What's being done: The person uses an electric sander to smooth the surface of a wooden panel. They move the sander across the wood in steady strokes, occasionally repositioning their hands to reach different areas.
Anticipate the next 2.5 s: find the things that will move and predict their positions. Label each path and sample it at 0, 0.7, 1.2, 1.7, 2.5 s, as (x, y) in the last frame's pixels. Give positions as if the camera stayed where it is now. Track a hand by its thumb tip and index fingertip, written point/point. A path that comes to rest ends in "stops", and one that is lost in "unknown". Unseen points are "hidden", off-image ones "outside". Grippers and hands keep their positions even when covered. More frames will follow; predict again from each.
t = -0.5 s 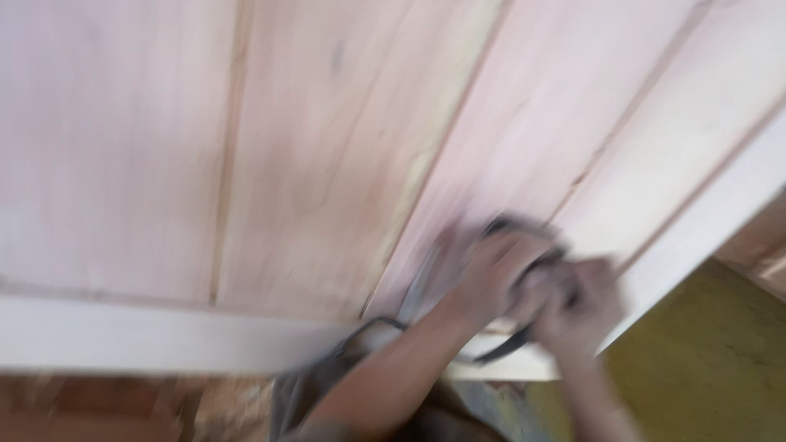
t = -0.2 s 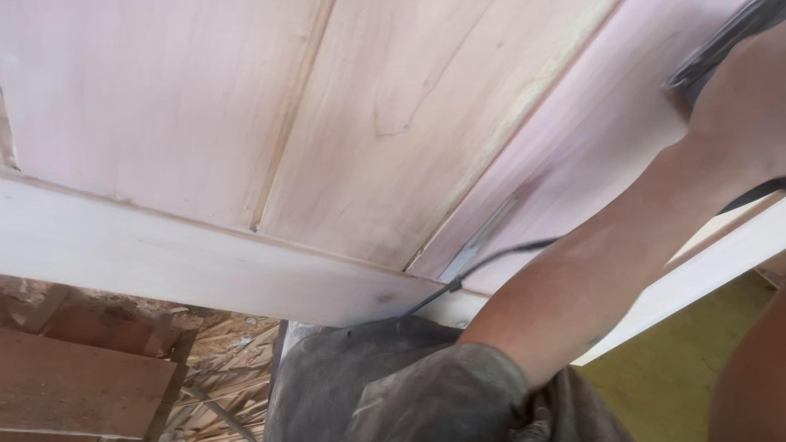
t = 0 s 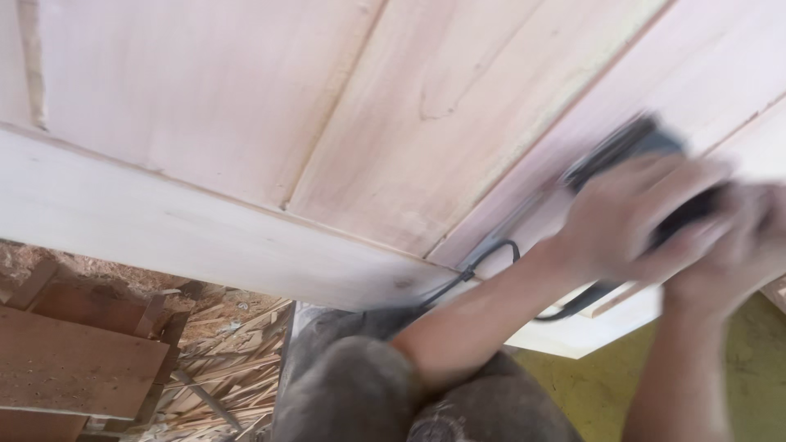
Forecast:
blue corded electric palm sander: (636, 167) (504, 259) (613, 297) (613, 292) (604, 295)
left hand: (727, 217)/(731, 166) (531, 376)/(513, 278) (643, 382)/(622, 309) (671, 372)/(675, 317) (668, 337)/(678, 292)
right hand: (701, 190)/(708, 187) (524, 289)/(519, 280) (613, 318)/(605, 313) (634, 311)/(630, 306) (632, 299)/(632, 290)

